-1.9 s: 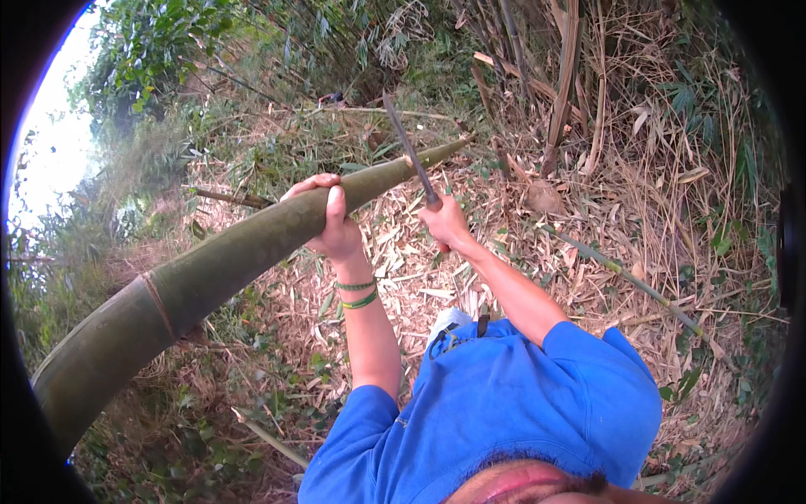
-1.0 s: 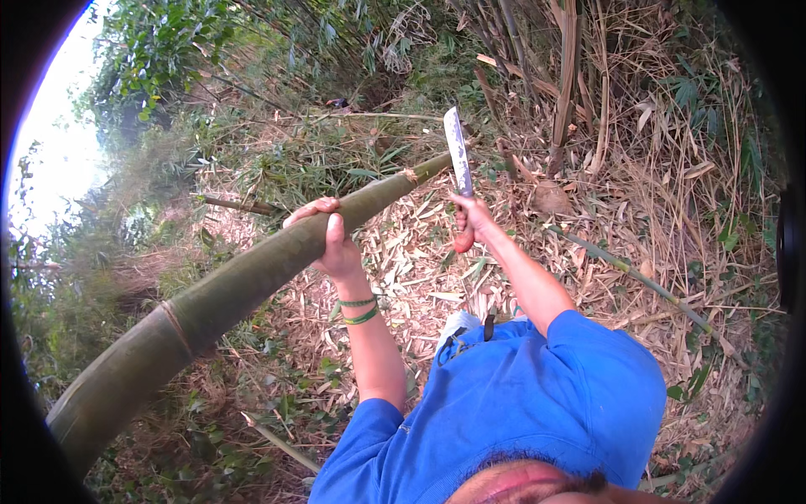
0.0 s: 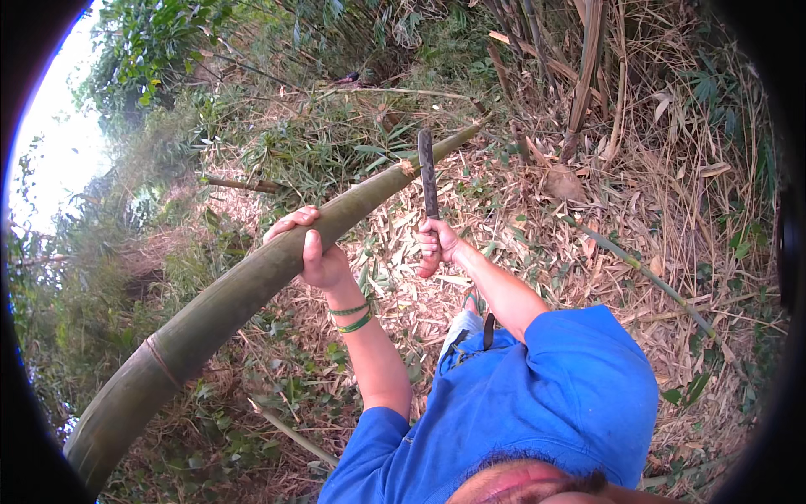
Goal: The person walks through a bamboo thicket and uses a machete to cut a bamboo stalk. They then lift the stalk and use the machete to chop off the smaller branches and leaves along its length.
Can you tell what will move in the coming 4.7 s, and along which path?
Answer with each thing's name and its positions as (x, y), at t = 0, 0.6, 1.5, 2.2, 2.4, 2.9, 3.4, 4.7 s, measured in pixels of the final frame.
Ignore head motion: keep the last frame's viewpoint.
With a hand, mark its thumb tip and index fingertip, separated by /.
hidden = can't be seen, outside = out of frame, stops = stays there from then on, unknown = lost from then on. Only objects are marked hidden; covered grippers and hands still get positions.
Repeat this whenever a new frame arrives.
thick green bamboo stalk: (271, 267) (286, 328) (345, 438) (333, 366) (350, 360) (364, 358) (337, 353) (372, 317)
machete with reddish handle: (429, 195) (390, 244) (296, 367) (389, 247) (418, 222) (432, 223) (418, 211) (471, 121)
left hand: (310, 238)/(283, 227) (310, 303)/(283, 297) (362, 378)/(355, 378) (301, 449)/(298, 437) (293, 485)/(282, 470) (303, 500)/(252, 453) (365, 338)/(343, 315) (437, 286)/(406, 257)
right hand: (425, 223)/(437, 230) (422, 260)/(436, 257) (334, 364)/(337, 355) (404, 274)/(417, 269) (414, 251)/(422, 252) (403, 248)/(408, 250) (427, 256)/(434, 254) (498, 183)/(511, 191)

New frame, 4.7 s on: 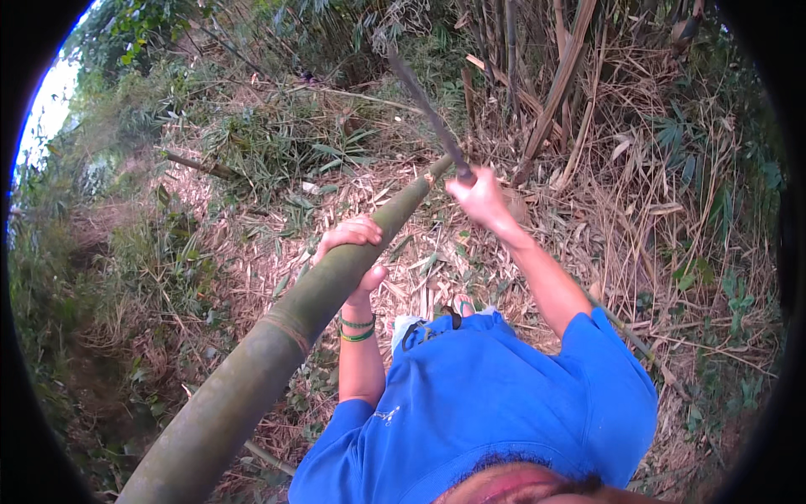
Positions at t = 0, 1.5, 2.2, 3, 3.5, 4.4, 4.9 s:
thick green bamboo stalk: (322, 290) (323, 283) (337, 306) (333, 314) (333, 313) (344, 322) (345, 316)
machete with reddish handle: (440, 130) (474, 139) (450, 174) (434, 182) (427, 164) (447, 194) (472, 208)
left hand: (388, 268)/(362, 238) (384, 264)/(356, 237) (401, 276)/(375, 251) (398, 282)/(372, 254) (393, 287)/(368, 263) (406, 290)/(381, 262) (403, 294)/(376, 269)
right hand: (454, 190)/(465, 199) (459, 206)/(470, 215) (462, 216)/(471, 221) (458, 222)/(466, 227) (445, 217)/(457, 221) (460, 223)/(470, 225) (474, 232)/(478, 234)

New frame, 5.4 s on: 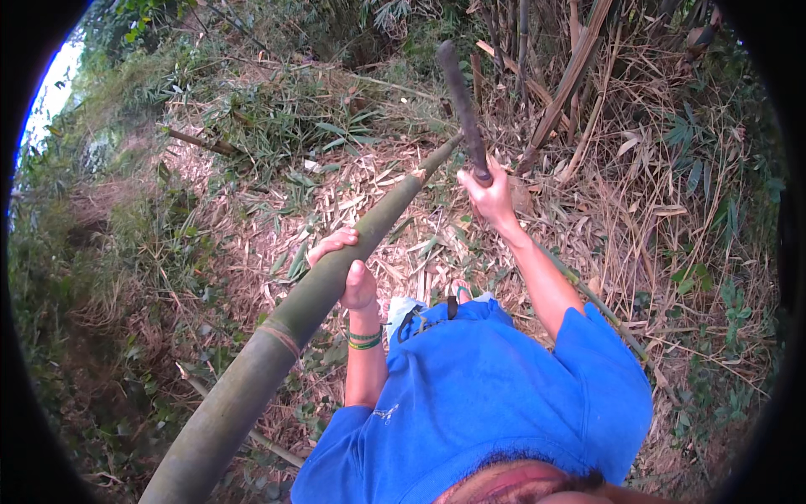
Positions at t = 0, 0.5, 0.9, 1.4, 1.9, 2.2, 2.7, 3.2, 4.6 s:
thick green bamboo stalk: (315, 296) (322, 311) (324, 322) (327, 336) (333, 343) (333, 338) (312, 325) (316, 349) (326, 329)
machete with reddish handle: (469, 122) (427, 134) (430, 136) (437, 174) (442, 200) (448, 201) (450, 192) (431, 209) (439, 203)
left hand: (358, 266)/(336, 245) (371, 282)/(345, 260) (371, 299)/(345, 275) (378, 320)/(351, 290) (387, 324)/(360, 293) (386, 324)/(360, 291) (335, 326)/(316, 300) (350, 356)/(325, 325) (363, 338)/(336, 310)
right hand: (463, 175)/(474, 189) (444, 183)/(455, 190) (447, 188)/(457, 195) (457, 215)/(467, 216) (461, 222)/(471, 224) (464, 218)/(474, 223) (457, 207)/(465, 215) (453, 229)/(459, 224) (455, 231)/(462, 227)

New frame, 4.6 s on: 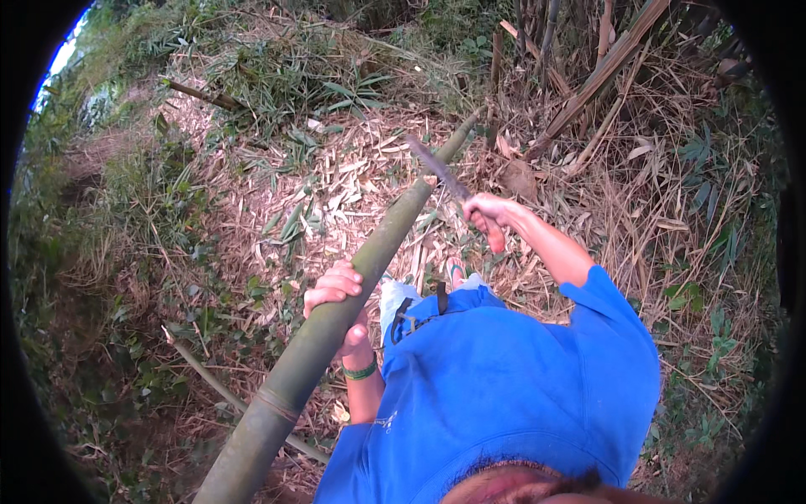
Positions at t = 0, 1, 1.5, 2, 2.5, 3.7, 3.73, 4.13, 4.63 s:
thick green bamboo stalk: (330, 321) (327, 276) (299, 258) (271, 291) (256, 272) (217, 192) (209, 191) (172, 179) (180, 194)
machete with reddish handle: (451, 184) (435, 190) (440, 167) (374, 179) (343, 172) (429, 168) (432, 174) (324, 160) (294, 171)
left hand: (370, 334)/(341, 299) (305, 312)/(290, 290) (153, 419)/(159, 394) unknown
right hand: (464, 215)/(472, 213) (440, 219)/(445, 220) (422, 176)/(422, 184) (358, 196)/(363, 201) (324, 192)/(330, 198) (410, 220)/(419, 200) (415, 226)/(425, 204) (295, 193)/(311, 186) (261, 174)/(272, 174)

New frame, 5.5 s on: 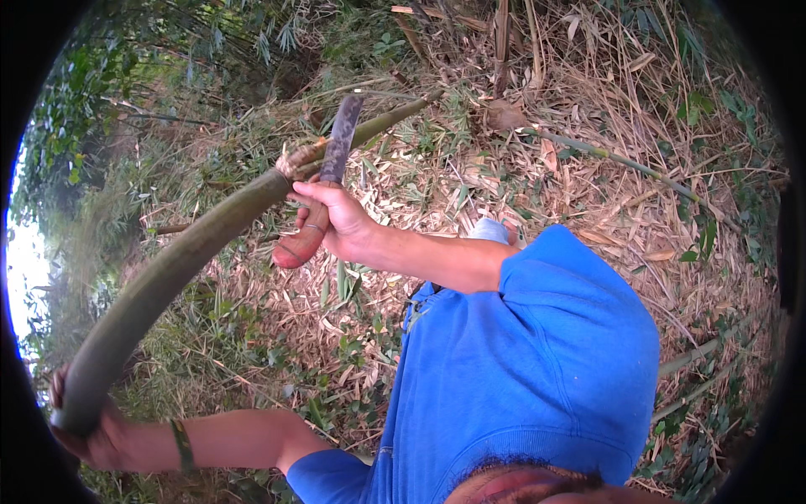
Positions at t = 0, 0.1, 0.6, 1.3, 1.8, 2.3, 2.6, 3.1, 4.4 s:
thick green bamboo stalk: (224, 224) (240, 181) (243, 177) (350, 37) (280, 57) (266, 82) (265, 99) (261, 108) (308, 78)
machete with reddish handle: (331, 174) (352, 147) (445, 126) (451, 96) (443, 88) (423, 79) (402, 86) (398, 29) (451, 59)
right hand: (300, 184)/(305, 184) (319, 162)/(328, 158) (447, 172)/(461, 169) (459, 123)/(472, 132) (444, 111)/(456, 125) (421, 109)/(430, 118) (384, 89)/(386, 105) (409, 68)/(425, 79) (442, 91)/(449, 100)

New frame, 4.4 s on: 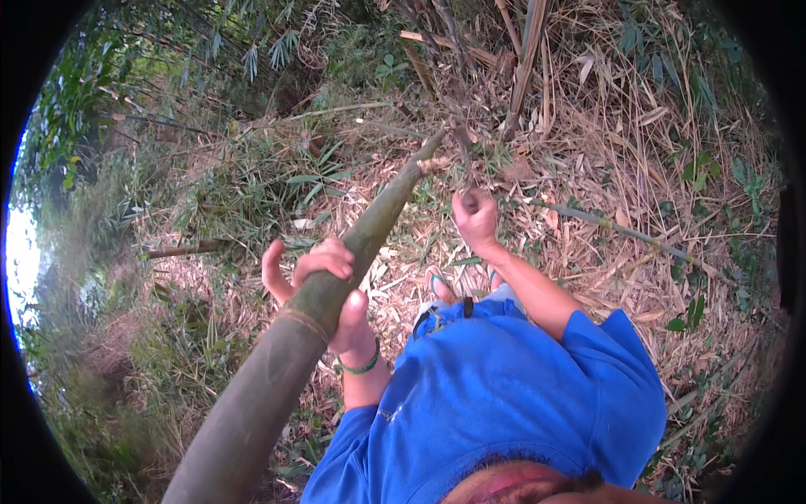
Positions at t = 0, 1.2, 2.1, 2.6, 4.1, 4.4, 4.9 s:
thick green bamboo stalk: (321, 296) (231, 282) (163, 407) (212, 422) (210, 317) (217, 339) (248, 368)
machete with reddish handle: (466, 157) (408, 177) (386, 202) (384, 204) (452, 106) (379, 192) (377, 203)
left hand: (360, 295)/(268, 242) (191, 304)/(146, 263) (237, 311)/(227, 317) (262, 346)/(240, 345) (240, 259)/(217, 259) (242, 286)/(219, 287) (276, 326)/(249, 322)
right hand: (454, 199)/(460, 207) (432, 225)/(446, 228) (368, 210)/(371, 218) (367, 212)/(361, 213) (395, 164)/(406, 184) (395, 224)/(405, 222) (399, 224)/(415, 226)

